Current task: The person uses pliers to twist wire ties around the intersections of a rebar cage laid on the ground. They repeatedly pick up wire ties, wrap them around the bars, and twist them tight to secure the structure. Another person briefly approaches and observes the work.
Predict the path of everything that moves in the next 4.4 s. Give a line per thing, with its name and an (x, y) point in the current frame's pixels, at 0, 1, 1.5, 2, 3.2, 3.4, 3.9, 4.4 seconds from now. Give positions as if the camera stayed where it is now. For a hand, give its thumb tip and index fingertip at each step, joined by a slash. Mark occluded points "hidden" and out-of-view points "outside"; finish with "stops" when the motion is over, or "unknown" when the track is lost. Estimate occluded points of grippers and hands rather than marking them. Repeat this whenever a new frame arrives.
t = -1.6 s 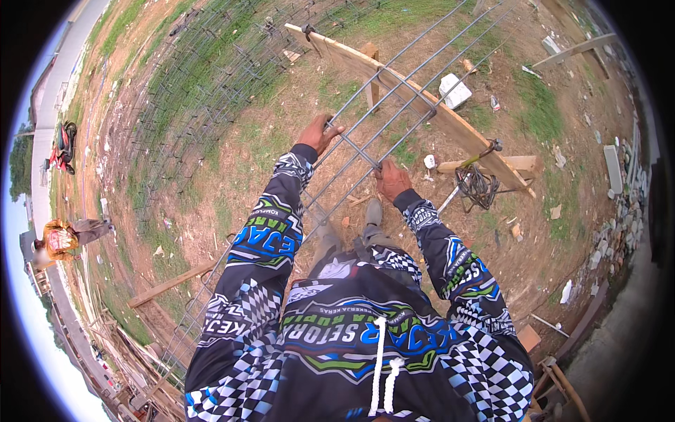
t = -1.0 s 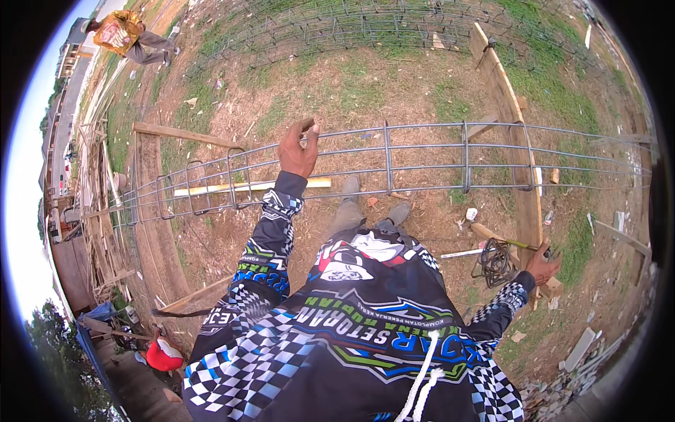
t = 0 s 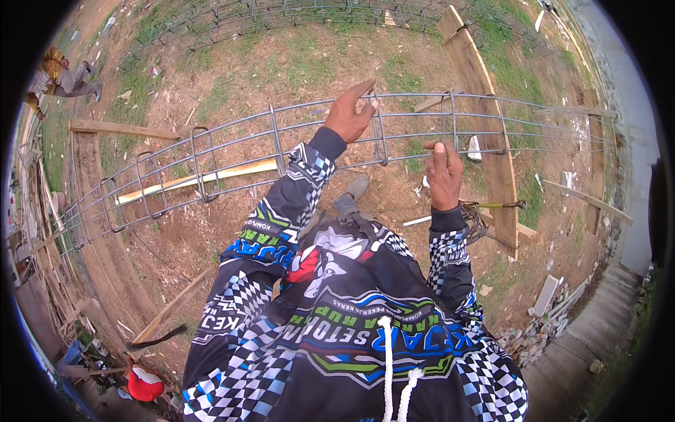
short thin wire tie: hidden (243, 257) (295, 210) (371, 164) (370, 161) (373, 142) (368, 143) (362, 156)
left hand: (373, 107)/(374, 84) (218, 251)/(221, 240) (279, 207)/(290, 218) (365, 159)/(365, 173) (311, 144)/(318, 148) (323, 149)/(325, 160) (318, 119)/(332, 116) (337, 140)/(342, 147)
right hand: (439, 146)/(425, 151) (250, 253)/(254, 255) (308, 204)/(303, 204) (379, 163)/(371, 164) (377, 150)/(366, 160) (386, 138)/(379, 145) (380, 145)/(372, 151) (373, 154)/(367, 161)

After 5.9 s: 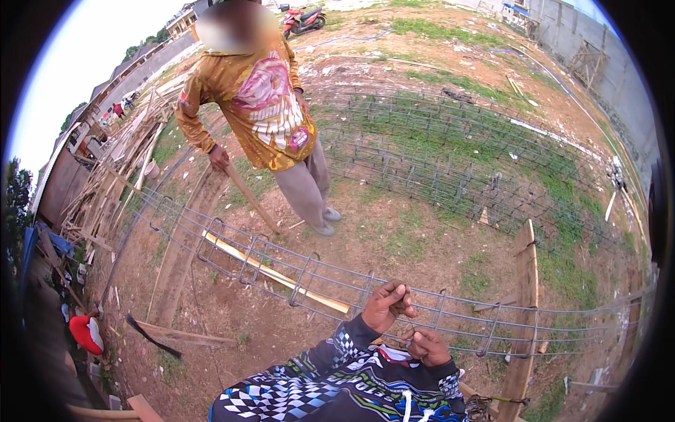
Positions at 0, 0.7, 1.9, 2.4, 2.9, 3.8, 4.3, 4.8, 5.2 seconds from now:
short thin wire tie: (409, 326) hidden (413, 322) (423, 326) (390, 357) hidden hidden hidden hidden
left hand: (400, 289)/(407, 291) (393, 286)/(405, 281) (403, 289)/(410, 286) (401, 298)/(402, 313) (346, 354)/(352, 367) (200, 421)/(205, 416) (154, 324)/(149, 317) (168, 291)/(167, 289) (175, 292)/(175, 292)
right hand: (416, 334)/(404, 339) (438, 335)/(428, 332) (424, 322)/(416, 324) (435, 328)/(428, 331) (394, 356)/(395, 358) (238, 398)/(240, 398) (174, 308)/(176, 311) (175, 297)/(177, 295) (186, 304)/(188, 295)

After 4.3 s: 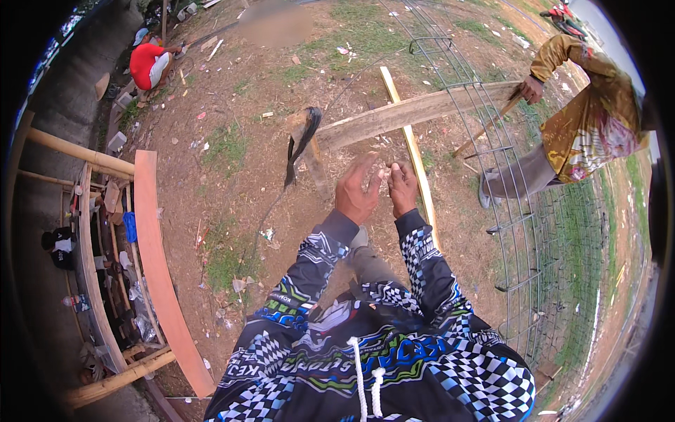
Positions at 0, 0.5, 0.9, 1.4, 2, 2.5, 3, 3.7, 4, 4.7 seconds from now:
left hand: (376, 176)/(371, 156) (365, 118)/(358, 112) (367, 126)/(359, 121) (365, 121)/(361, 115) (366, 125)/(357, 119) (354, 198)/(360, 184) (263, 270)/(265, 266) (243, 303)/(247, 304) (200, 289)/(207, 288) (180, 168)/(182, 170)
right hand: (393, 165)/(386, 166) (367, 133)/(369, 132) (371, 150)/(381, 143) (365, 283)/(359, 285) (339, 326)/(337, 324) (324, 348)/(332, 347) (300, 374)/(305, 367) (366, 329)/(366, 326) (343, 270)/(342, 268) (262, 203)/(269, 206)

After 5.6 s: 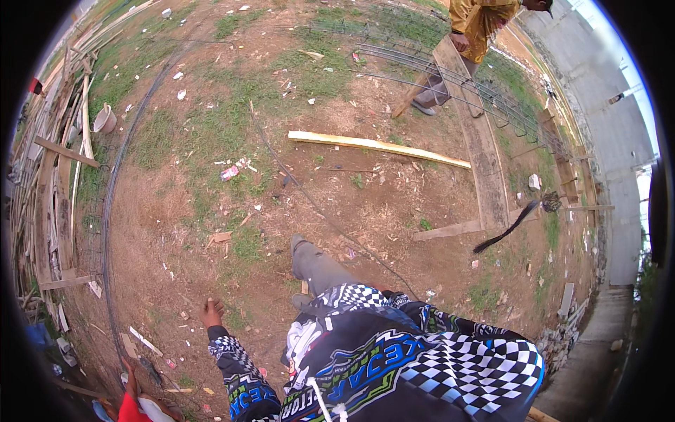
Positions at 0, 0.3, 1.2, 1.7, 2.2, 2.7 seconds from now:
left hand: (210, 299)/(212, 299) (200, 232)/(202, 233) (179, 75)/(179, 79) (269, 38)/(266, 41) (296, 33)/(295, 36) (354, 11)/(351, 15)
right hand: (366, 293)/(366, 291) (353, 270)/(355, 269) (267, 143)/(269, 148) (309, 87)/(309, 91) (361, 49)/(360, 53) (399, 54)/(398, 58)

